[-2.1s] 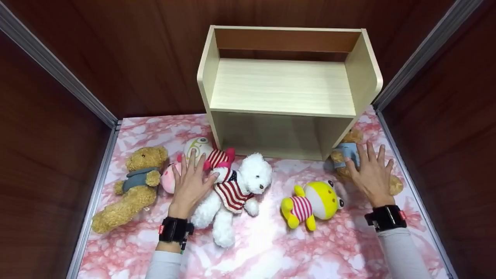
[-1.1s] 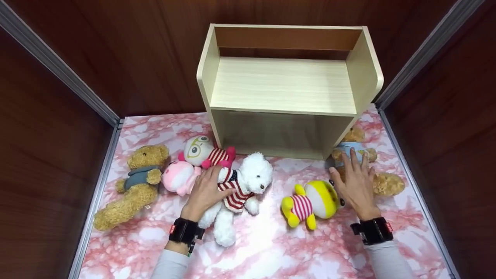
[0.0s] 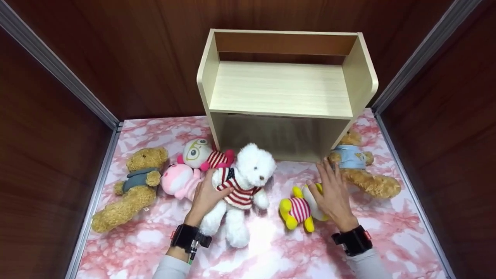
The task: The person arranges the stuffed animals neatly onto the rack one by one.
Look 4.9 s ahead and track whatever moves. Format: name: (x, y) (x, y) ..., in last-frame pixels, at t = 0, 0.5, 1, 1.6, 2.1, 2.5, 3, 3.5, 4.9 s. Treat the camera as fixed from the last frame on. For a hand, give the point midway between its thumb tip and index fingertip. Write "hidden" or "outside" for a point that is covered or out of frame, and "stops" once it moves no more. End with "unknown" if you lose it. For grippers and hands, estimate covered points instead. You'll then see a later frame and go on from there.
white teddy bear in striped sweater: (240, 191) (254, 183) (262, 180) (268, 179) (273, 170) (287, 156) (297, 142) (301, 134) (297, 131)
left hand: (230, 176) (242, 172) (251, 173) (256, 172) (251, 175) (258, 190) (262, 199) stops
right hand: (317, 171) (294, 175) (283, 176) (278, 180) (286, 168) (302, 153) (310, 139) (315, 129) (312, 130)

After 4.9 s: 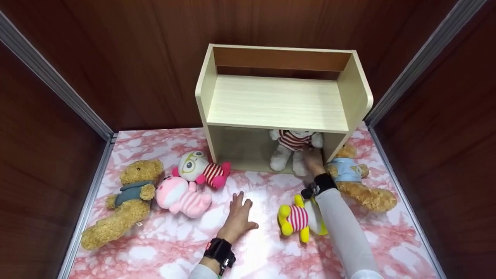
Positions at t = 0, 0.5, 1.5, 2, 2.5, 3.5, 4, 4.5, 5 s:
brown teddy bear in light blue shirt: (347, 174) (347, 174) (347, 174) (347, 175) (347, 176) (352, 184) (356, 190) (318, 188) (287, 198)
left hand: (258, 214) (258, 214) (259, 215) (259, 214) (259, 214) (257, 210) (261, 197) (280, 193) (275, 188)
right hand: (308, 142) (313, 148) (355, 163) (350, 177) (349, 177) (357, 189) (356, 196) (319, 196) (292, 196)

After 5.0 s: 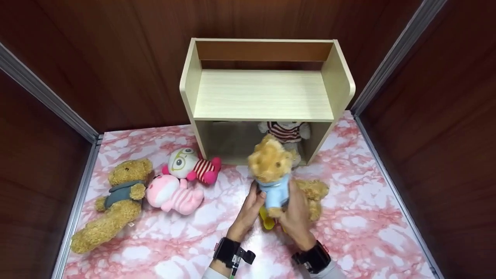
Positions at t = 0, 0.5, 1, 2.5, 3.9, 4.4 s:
brown teddy bear in light blue shirt: (277, 188) (271, 186) (267, 187) (252, 189) (246, 165) (250, 144)
left hand: (265, 180) (264, 183) (257, 183) (243, 172) (230, 175) (241, 192)
right hand: (282, 186) (275, 197) (273, 197) (264, 186) (258, 157) (262, 140)

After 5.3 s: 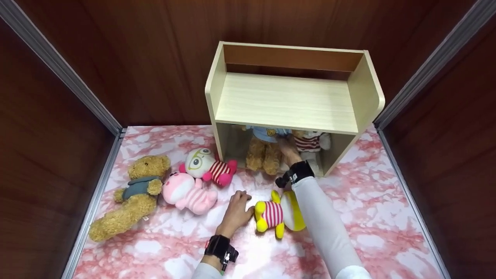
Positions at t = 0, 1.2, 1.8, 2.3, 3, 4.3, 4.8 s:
brown teddy bear in light blue shirt: (268, 139) (270, 143) (275, 148) stops
tan teddy bear in dark green shirt: (137, 193) (137, 193) (137, 193) (137, 193) (137, 193) (139, 203) (138, 207)
left hand: (256, 201) (254, 201) (255, 201) (244, 187) (176, 165) (143, 196) (138, 199)
right hand: (280, 132) (289, 142) (298, 149) (302, 160) (328, 169) (329, 175) (332, 175)

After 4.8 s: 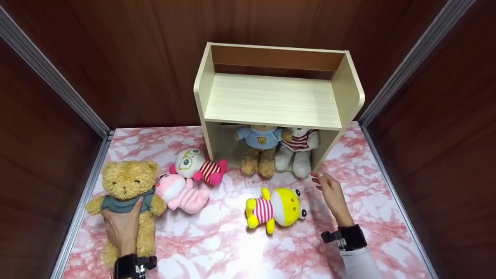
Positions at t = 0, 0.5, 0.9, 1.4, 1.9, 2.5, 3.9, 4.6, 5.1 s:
tan teddy bear in dark green shirt: (128, 208) (149, 191) (197, 189) (233, 186) (249, 184) (225, 184) (236, 149) (239, 142) (236, 141)
left hand: (128, 200) (152, 179) (202, 176) (235, 177) (244, 177) (226, 181) (237, 150) (237, 141) (254, 150)
right hand: (319, 170) (309, 171) (294, 171) (268, 172) (272, 164) (265, 151) (261, 160) (258, 158) (258, 157)

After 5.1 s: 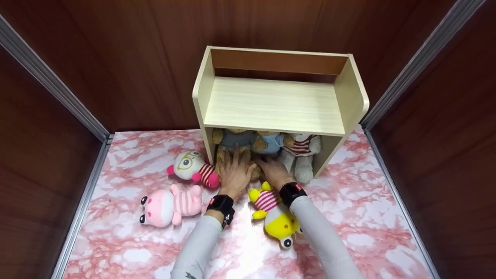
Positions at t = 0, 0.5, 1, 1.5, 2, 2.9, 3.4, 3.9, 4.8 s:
left hand: (255, 154) (254, 149) (254, 152) (247, 169) (245, 157) (249, 176) (258, 183) (260, 190) (249, 204)
right hand: (259, 162) (261, 163) (261, 163) (261, 163) (261, 164) (260, 164) (268, 171) (297, 185) (298, 196)

